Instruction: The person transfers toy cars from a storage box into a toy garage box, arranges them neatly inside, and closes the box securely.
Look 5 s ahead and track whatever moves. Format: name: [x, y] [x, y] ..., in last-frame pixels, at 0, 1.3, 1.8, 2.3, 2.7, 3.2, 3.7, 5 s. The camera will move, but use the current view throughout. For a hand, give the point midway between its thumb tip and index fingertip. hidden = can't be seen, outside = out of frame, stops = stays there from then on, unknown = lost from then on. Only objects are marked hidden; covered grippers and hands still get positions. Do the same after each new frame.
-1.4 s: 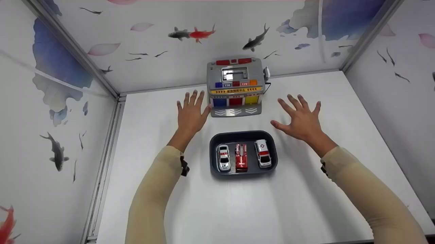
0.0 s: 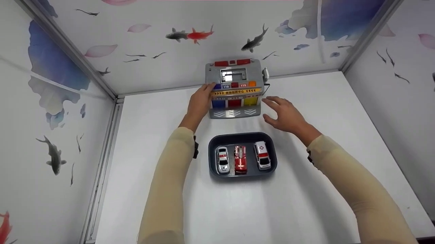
right hand: [266, 108] [256, 92] [257, 92] [258, 91] stops

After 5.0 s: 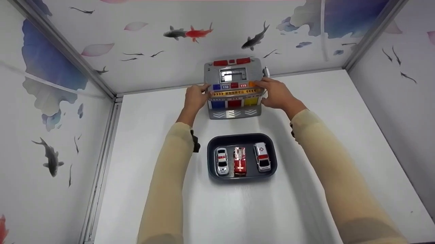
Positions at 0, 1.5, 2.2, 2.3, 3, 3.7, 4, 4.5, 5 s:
white toy ambulance: [262, 157] [262, 157] [262, 157] [262, 157] [262, 157] [261, 158] [260, 158] [258, 154] [267, 140]
right hand: [261, 92] [263, 96] [258, 107] [259, 112] [258, 153] [262, 162] [260, 163] [255, 158] [262, 145]

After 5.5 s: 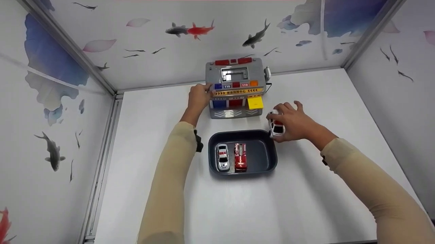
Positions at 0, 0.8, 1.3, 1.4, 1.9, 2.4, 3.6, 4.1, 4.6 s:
white toy ambulance: [277, 124] [275, 121] [266, 120] [264, 120] [259, 120] [256, 119] [253, 116] [253, 114] [253, 112]
right hand: [272, 130] [272, 125] [264, 125] [263, 125] [261, 126] [257, 124] [258, 122] stops

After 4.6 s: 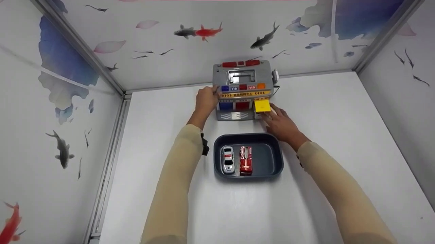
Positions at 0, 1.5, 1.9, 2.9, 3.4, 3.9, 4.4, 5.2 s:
right hand: [266, 123] [264, 119] [267, 121] [275, 114] [266, 105] [261, 103] [259, 101] [260, 98]

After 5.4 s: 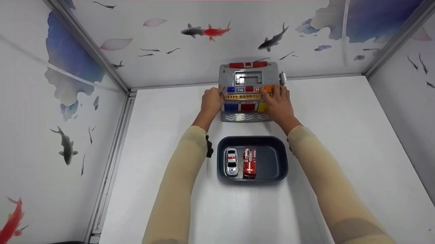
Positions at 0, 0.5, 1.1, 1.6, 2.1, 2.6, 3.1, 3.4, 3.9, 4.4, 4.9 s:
right hand: [266, 100] [265, 100] [266, 99] [266, 100] [266, 106] [260, 105] [250, 106] [249, 104] [252, 103] stops

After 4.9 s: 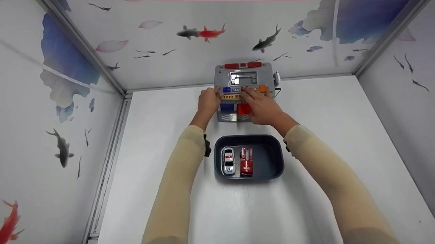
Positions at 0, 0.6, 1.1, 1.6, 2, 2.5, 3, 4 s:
red toy fire truck: [246, 161] [246, 161] [246, 161] [246, 162] [246, 161] [247, 161] [247, 160] [249, 152]
right hand: [249, 104] [243, 122] [244, 147] [245, 166] [246, 166] [246, 165] [246, 165] [248, 157]

